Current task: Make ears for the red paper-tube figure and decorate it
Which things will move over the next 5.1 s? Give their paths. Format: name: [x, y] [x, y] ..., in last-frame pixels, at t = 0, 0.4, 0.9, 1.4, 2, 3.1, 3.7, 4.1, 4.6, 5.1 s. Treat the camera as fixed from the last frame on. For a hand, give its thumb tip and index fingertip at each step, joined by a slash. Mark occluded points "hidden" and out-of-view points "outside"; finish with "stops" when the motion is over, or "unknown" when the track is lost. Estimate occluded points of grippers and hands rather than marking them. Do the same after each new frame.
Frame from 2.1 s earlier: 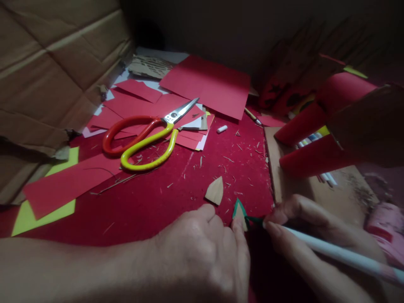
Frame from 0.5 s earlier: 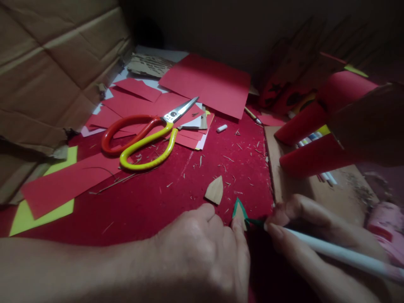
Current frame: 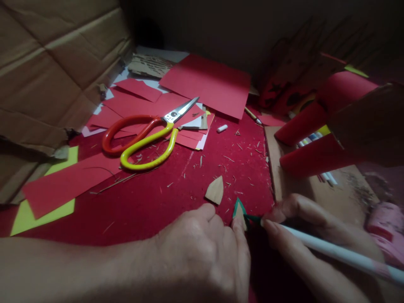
white marker with green tip: [328, 248] [328, 252] [335, 248] [342, 244] [347, 258] [334, 248] [331, 247] [330, 244] [330, 246] [329, 252]
left hand: [241, 257]/[248, 227] [240, 255]/[247, 225] [242, 259]/[244, 228] [238, 263]/[250, 230] [247, 280]/[251, 246] [231, 265]/[244, 232] [230, 265]/[244, 235] [229, 264]/[244, 234] [232, 264]/[245, 234] [229, 265]/[241, 232]
right hand: [268, 223]/[273, 238] [271, 230]/[272, 244] [273, 233]/[285, 250] [271, 221]/[280, 231] [271, 219]/[272, 228] [262, 209]/[265, 223] [260, 208]/[265, 224] [261, 208]/[265, 222] [260, 211]/[264, 228] [261, 216]/[263, 237]

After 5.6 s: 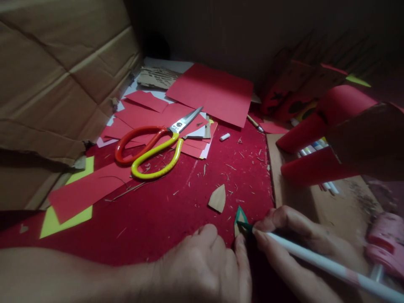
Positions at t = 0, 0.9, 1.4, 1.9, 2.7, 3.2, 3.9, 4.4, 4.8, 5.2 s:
white marker with green tip: [322, 263] [321, 262] [319, 261] [321, 259] [320, 257] [320, 256] [321, 253] [321, 249] [325, 250] [333, 256]
left hand: [232, 271]/[244, 242] [232, 270]/[242, 242] [232, 270]/[241, 244] [230, 268]/[242, 243] [233, 268]/[242, 244] [232, 271]/[243, 244] [234, 269]/[244, 242] [235, 267]/[246, 239] [231, 274]/[246, 243] [239, 285]/[249, 245]
right hand: [262, 225]/[262, 245] [260, 227]/[257, 245] [261, 228]/[259, 246] [262, 227]/[262, 243] [260, 229]/[263, 247] [262, 226]/[262, 241] [261, 227]/[260, 237] [262, 222]/[262, 228] [267, 226]/[267, 218] [273, 228]/[272, 234]

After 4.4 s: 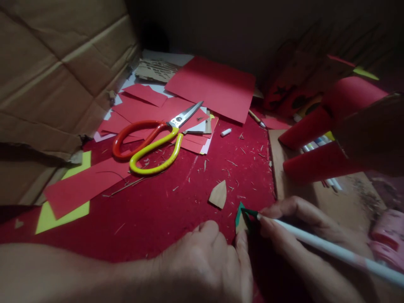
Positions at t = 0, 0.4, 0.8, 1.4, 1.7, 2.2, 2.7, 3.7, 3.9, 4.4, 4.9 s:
white marker with green tip: [325, 246] [330, 246] [338, 253] [354, 261] [357, 267] [345, 271] [331, 267] [329, 264] stops
pointed cardboard ear piece: [242, 219] [243, 220] [243, 220] [247, 223] [248, 227] [245, 227] stops
left hand: [236, 264]/[247, 235] [232, 270]/[247, 239] [240, 281]/[250, 241] [231, 200]/[233, 215] [235, 210]/[245, 224] [235, 206]/[243, 223] stops
right hand: [264, 219]/[264, 225] [269, 223]/[269, 214] [275, 224]/[274, 230] [273, 233]/[284, 252] [272, 234]/[278, 252] [267, 233]/[272, 253] [260, 233]/[264, 249] [260, 233]/[265, 253] stops

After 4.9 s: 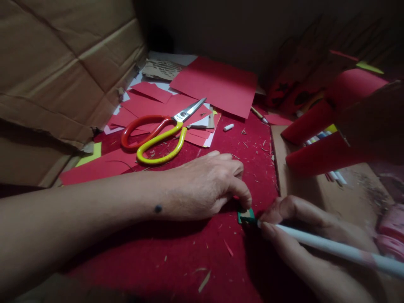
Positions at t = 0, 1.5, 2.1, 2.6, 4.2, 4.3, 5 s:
white marker with green tip: [328, 246] [329, 241] [328, 241] [328, 244] hidden [345, 237] [355, 242]
left hand: [235, 197]/[247, 212] [234, 197]/[247, 212] [234, 198]/[247, 211] [236, 199]/[247, 212] [220, 158]/[231, 168] [220, 159]/[231, 168] [218, 143]/[225, 145]

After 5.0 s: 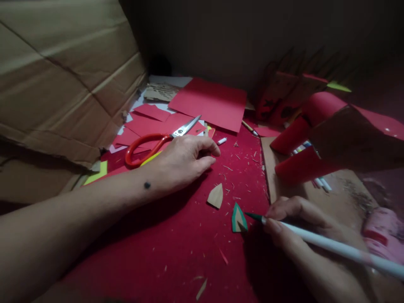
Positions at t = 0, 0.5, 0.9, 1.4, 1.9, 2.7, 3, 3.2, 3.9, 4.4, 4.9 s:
white marker with green tip: [328, 244] [347, 204] [377, 192] [370, 288] [302, 206] [269, 222] [288, 208] [284, 213] [260, 226] [257, 226] [259, 223]
pointed cardboard ear piece: [216, 197] [215, 197] [214, 207] [210, 206] [212, 208] [210, 206] [210, 208] [209, 208] stops
left hand: [212, 158]/[219, 159] [218, 193]/[213, 191] [213, 200]/[204, 204] [211, 188]/[197, 195] [200, 216]/[199, 219] [206, 241]/[211, 207] [195, 238]/[206, 213] unknown
right hand: [263, 219]/[268, 228] [292, 197]/[298, 209] [340, 187]/[342, 189] [307, 235]/[298, 226] [247, 201]/[249, 203] [227, 205]/[228, 211] [236, 196]/[238, 204] [235, 198]/[237, 206] [221, 205]/[220, 210] [220, 207]/[220, 212] [222, 206]/[221, 207]

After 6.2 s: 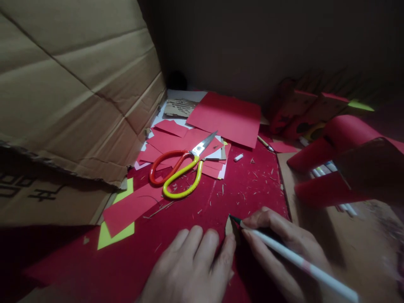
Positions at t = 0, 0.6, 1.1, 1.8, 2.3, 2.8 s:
white marker with green tip: [292, 257] [293, 262] [293, 258] [292, 267] stops
right hand: [248, 230]/[247, 233] [247, 235]/[247, 239] [246, 234]/[246, 237] [244, 239]/[245, 246] [245, 239]/[247, 245] [248, 236]/[247, 240]

